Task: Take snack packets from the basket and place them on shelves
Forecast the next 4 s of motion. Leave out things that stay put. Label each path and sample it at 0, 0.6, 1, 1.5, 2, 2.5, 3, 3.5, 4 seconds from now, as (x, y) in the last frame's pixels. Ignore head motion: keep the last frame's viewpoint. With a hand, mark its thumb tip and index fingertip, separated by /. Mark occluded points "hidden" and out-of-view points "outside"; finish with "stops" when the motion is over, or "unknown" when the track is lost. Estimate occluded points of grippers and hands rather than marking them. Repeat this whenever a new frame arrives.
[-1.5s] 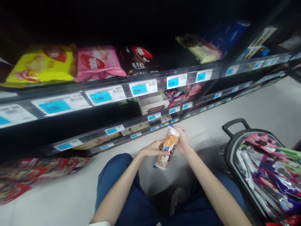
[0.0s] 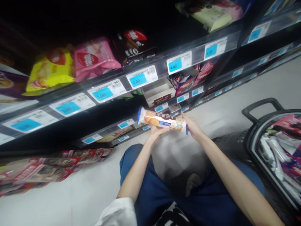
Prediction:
white biscuit packet with blue ends: (163, 121) (159, 119) (160, 116) (167, 124) (169, 125) (177, 138) (183, 144) (174, 137) (168, 138)
left hand: (170, 129)/(165, 116) (167, 125)/(164, 117) (162, 124)/(156, 113) (169, 134)/(165, 116) (163, 124)/(161, 116) unknown
right hand: (180, 112)/(177, 121) (170, 131)/(170, 116) (175, 121)/(181, 110) (191, 107)/(188, 112) (195, 110)/(187, 112) (195, 110)/(187, 116) (187, 117)/(183, 123) (184, 114)/(184, 120) (179, 121)/(181, 116)

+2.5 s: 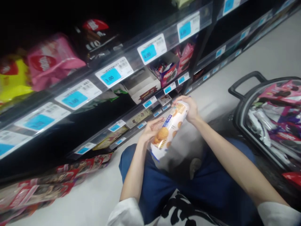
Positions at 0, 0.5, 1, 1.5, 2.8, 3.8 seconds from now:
white biscuit packet with blue ends: (169, 129) (176, 134) (167, 129) (161, 131) (173, 117) (178, 112)
right hand: (182, 98)/(176, 105) (176, 107)/(173, 113) (172, 104)/(174, 110) (168, 112)/(170, 106) (180, 98)/(187, 94) (192, 90)/(179, 92)

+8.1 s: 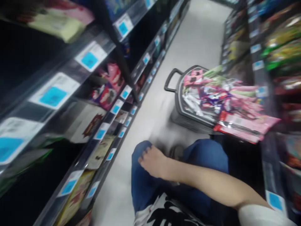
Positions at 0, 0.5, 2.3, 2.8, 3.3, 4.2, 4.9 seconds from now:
red and pink strawberry pastry packet: (241, 127) (241, 127) (150, 144) (131, 163) (136, 155) (122, 129) (122, 131)
right hand: (145, 168)/(142, 161) (161, 161)/(158, 148) (148, 105)/(130, 116) unknown

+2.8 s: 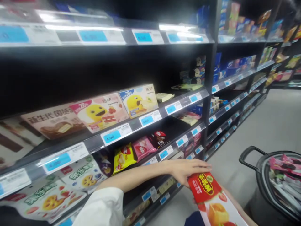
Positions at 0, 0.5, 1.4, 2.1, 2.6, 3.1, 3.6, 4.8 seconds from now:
red and pink strawberry pastry packet: (214, 201) (215, 200) (208, 174) (208, 175) (208, 175) (208, 175) (208, 177) (203, 178)
left hand: (194, 195)/(212, 171) (193, 192)/(200, 171) (192, 183)/(195, 158) (191, 180)/(195, 160) (190, 181)/(196, 160) (190, 180)/(195, 159) (190, 183)/(196, 161) (190, 193)/(197, 167)

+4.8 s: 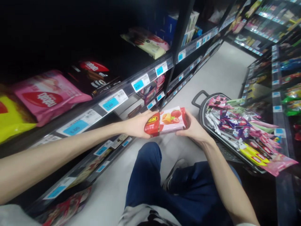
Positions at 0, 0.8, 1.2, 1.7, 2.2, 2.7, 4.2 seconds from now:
red and pink strawberry pastry packet: (167, 122) (163, 128) (164, 129) (164, 129) (158, 130) (153, 114) (164, 109)
left hand: (151, 136)/(160, 112) (153, 139)/(162, 129) (154, 137)/(164, 130) (154, 137)/(165, 129) (154, 137)/(161, 122) (152, 131)/(158, 122) (150, 118)/(149, 102)
right hand: (175, 131)/(176, 110) (183, 119)/(182, 108) (184, 116)/(184, 110) (183, 113)/(184, 113) (177, 115)/(181, 116) (153, 140)/(161, 114) (180, 126)/(182, 108)

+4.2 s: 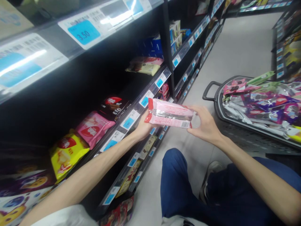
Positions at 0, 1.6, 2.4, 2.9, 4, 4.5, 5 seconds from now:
red and pink strawberry pastry packet: (171, 114) (195, 126) (187, 125) (187, 124) (181, 122) (203, 128) (191, 148)
left hand: (160, 126)/(156, 112) (164, 122)/(170, 119) (165, 124)/(169, 121) (165, 124)/(169, 122) (169, 136)/(169, 124) (164, 125)/(168, 119) (163, 123)/(169, 126)
right hand: (191, 126)/(186, 109) (196, 136)/(183, 123) (192, 126)/(187, 112) (191, 124)/(186, 111) (185, 120)/(187, 118) (204, 115)/(184, 117) (187, 129)/(175, 135)

